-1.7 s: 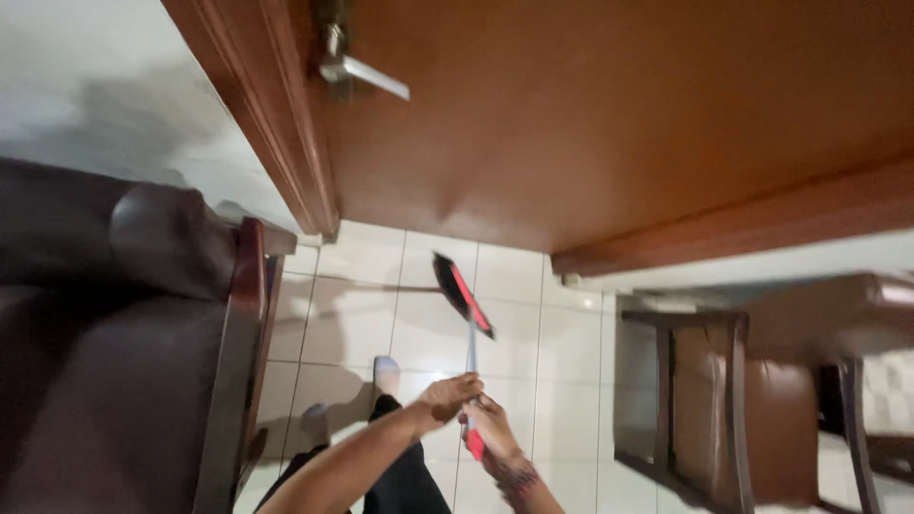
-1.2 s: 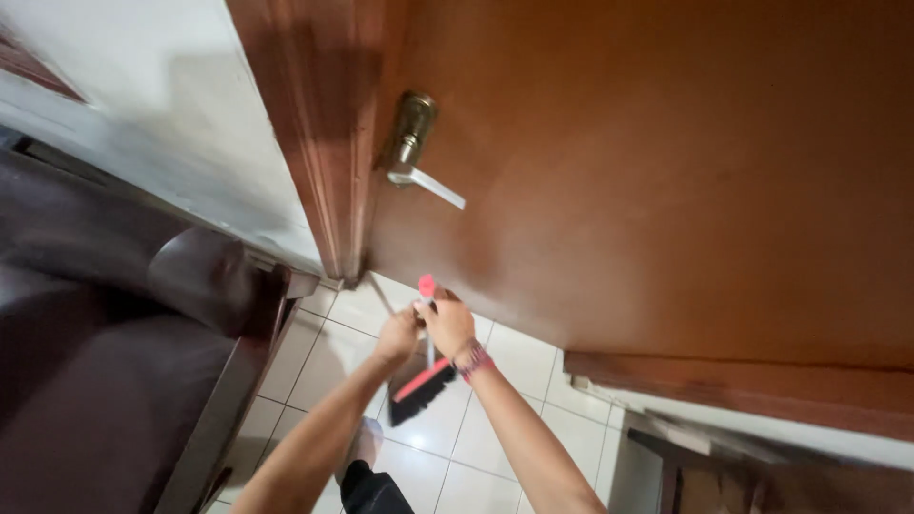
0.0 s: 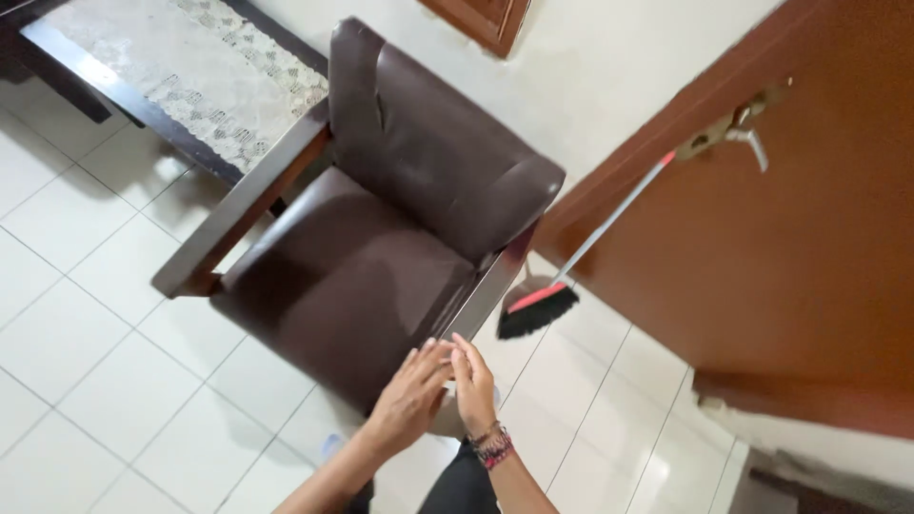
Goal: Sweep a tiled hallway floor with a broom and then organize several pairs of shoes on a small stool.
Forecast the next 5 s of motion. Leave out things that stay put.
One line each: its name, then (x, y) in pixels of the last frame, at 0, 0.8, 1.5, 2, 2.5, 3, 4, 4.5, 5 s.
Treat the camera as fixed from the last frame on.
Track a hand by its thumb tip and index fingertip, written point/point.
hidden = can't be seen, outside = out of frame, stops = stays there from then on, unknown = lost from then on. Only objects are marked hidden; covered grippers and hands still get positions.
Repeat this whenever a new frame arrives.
left hand: (442, 392)/(454, 365) (294, 269)/(299, 229) (282, 197)/(293, 153) (285, 191)/(286, 139) (284, 198)/(287, 149) (289, 197)/(290, 152) (281, 287)/(311, 260) (328, 366)/(354, 351) outside
right hand: (458, 355)/(457, 337) (431, 349)/(441, 342) (455, 320)/(500, 324) (454, 319)/(505, 316) (449, 327)/(497, 324) (451, 319)/(497, 315) (323, 331)/(359, 306) (354, 411)/(378, 389) outside

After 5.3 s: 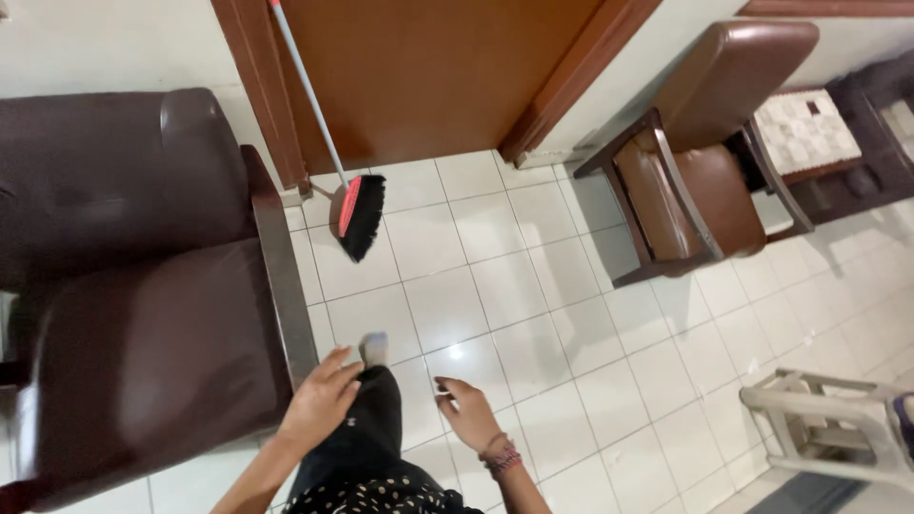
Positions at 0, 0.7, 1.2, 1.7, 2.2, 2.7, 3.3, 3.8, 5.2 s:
broom with red head and black bristles: (350, 200) (350, 200) (346, 211) (350, 228) (366, 212) (315, 232) (515, 301) (384, 222) (532, 236)
left hand: (357, 386)/(360, 365) (320, 185)/(316, 163) (304, 148)/(289, 123) (314, 172)/(294, 157) (377, 165)/(373, 137) (402, 253)/(407, 225) (532, 296)/(542, 291) (470, 259)/(488, 248) (599, 216)/(600, 221)
right hand: (439, 397)/(436, 379) (392, 200)/(388, 194) (319, 77)/(313, 83) (280, 60)/(275, 74) (411, 166)/(406, 173) (416, 227)/(406, 233) (539, 293)/(534, 293) (485, 257)/(482, 259) (593, 225)/(591, 225)

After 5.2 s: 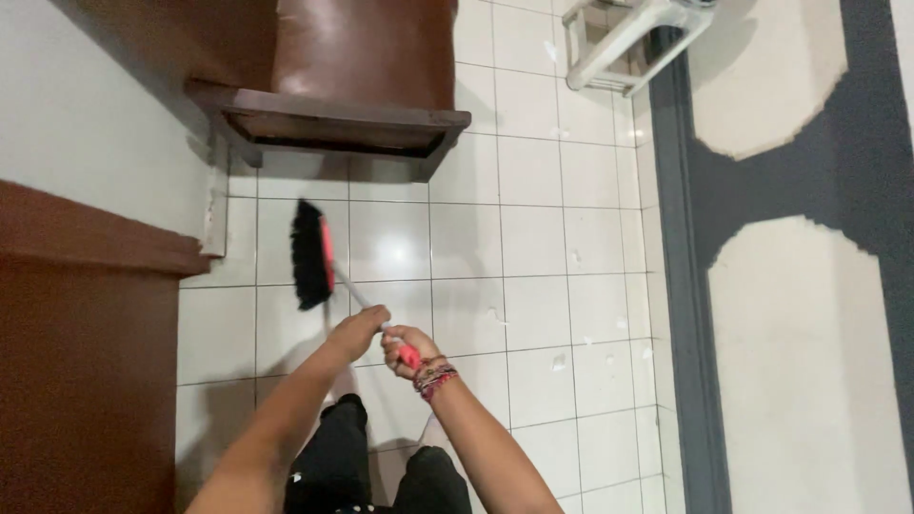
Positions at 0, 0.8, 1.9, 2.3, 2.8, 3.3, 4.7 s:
broom with red head and black bristles: (327, 260) (452, 359) outside (619, 372) (710, 341) outside (765, 501)
left hand: (378, 327)/(385, 323) (468, 465)/(479, 460) outside (559, 370)/(566, 378) (617, 444)/(625, 454) outside (731, 511)/outside
right hand: (386, 329)/(386, 338) (484, 481)/(482, 489) outside (550, 352)/(553, 353) (617, 460)/(612, 454) outside (726, 506)/(727, 506)

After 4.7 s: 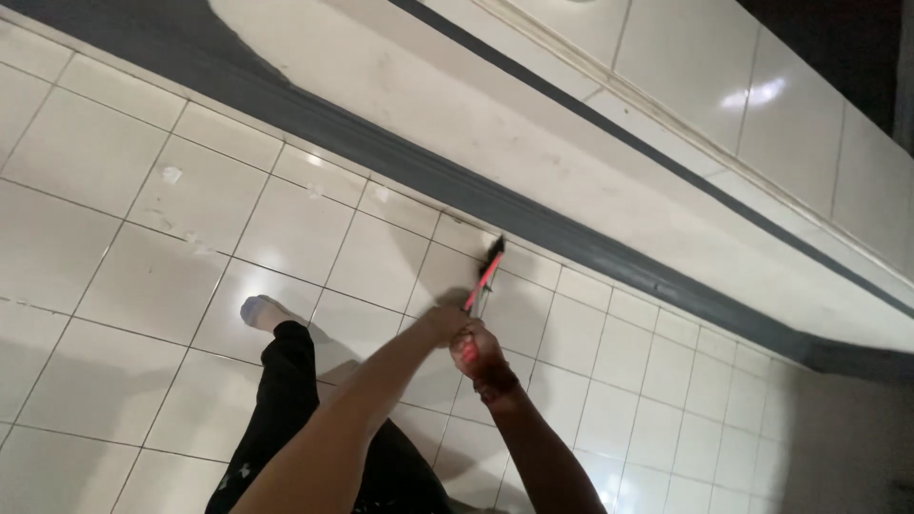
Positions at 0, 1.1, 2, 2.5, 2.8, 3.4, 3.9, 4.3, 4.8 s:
broom with red head and black bristles: (487, 276) outside outside outside outside outside outside outside outside
left hand: (465, 334)/(478, 328) (146, 255)/(135, 216) outside outside outside outside outside outside outside
right hand: (468, 322)/(469, 322) (136, 239)/(138, 246) outside outside outside outside outside outside outside

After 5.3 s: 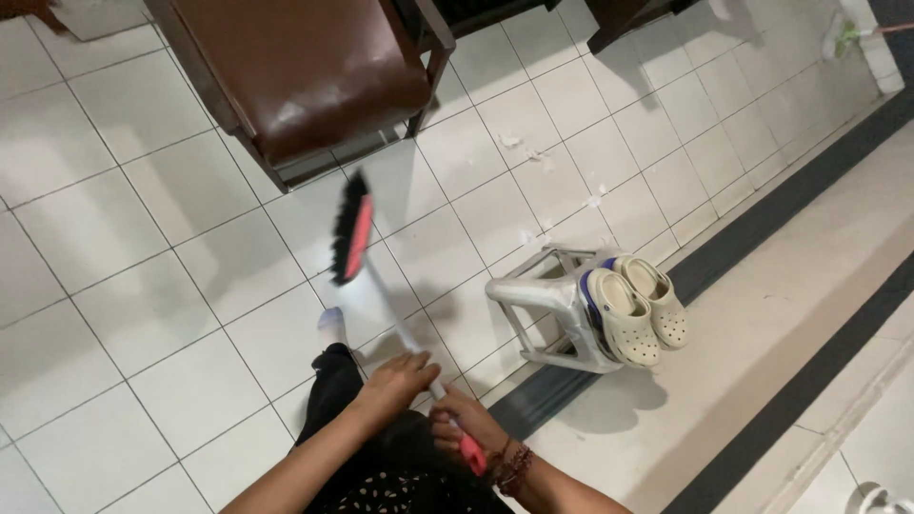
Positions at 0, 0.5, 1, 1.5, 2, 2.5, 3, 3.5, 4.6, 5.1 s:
broom with red head and black bristles: (358, 240) (293, 223) (457, 148) (373, 134) (540, 135) (539, 17) (567, 59) (634, 117) (646, 159) (621, 169)
left hand: (419, 386)/(432, 368) (343, 295)/(352, 287) (424, 275)/(437, 264) (403, 196)/(414, 191) (542, 218)/(544, 216) (521, 139)/(541, 131) (532, 108)/(545, 112) (512, 197)/(532, 202) (577, 144)/(581, 156) (618, 116)/(607, 118)
right hand: (435, 402)/(431, 388) (349, 293)/(352, 297) (420, 284)/(425, 276) (406, 203)/(408, 207) (538, 226)/(535, 226) (541, 145)/(536, 146) (536, 105)/(532, 110) (541, 185)/(528, 185) (587, 148)/(586, 141) (558, 144)/(557, 135)

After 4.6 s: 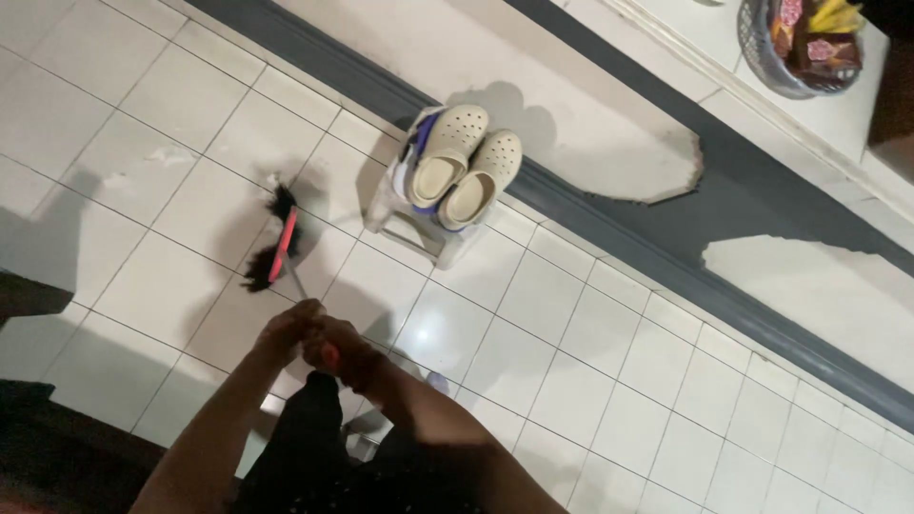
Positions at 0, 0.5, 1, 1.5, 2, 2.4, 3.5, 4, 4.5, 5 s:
broom with red head and black bristles: (283, 246) (346, 293) (181, 167) (318, 148) (159, 54) (274, 80) outside outside outside outside
left hand: (320, 334)/(329, 321) (329, 364)/(335, 370) (209, 246)/(215, 258) (301, 235)/(317, 226) (228, 163)/(233, 151) (334, 154)/(342, 146) (138, 26)/(143, 19) (39, 137)/(40, 136) outside outside
right hand: (317, 322)/(314, 330) (355, 370)/(346, 376) (196, 256)/(196, 260) (298, 240)/(293, 242) (217, 149)/(217, 150) (307, 121)/(308, 118) (133, 5)/(132, 23) (18, 120)/(38, 120) (3, 35)/(13, 35) outside

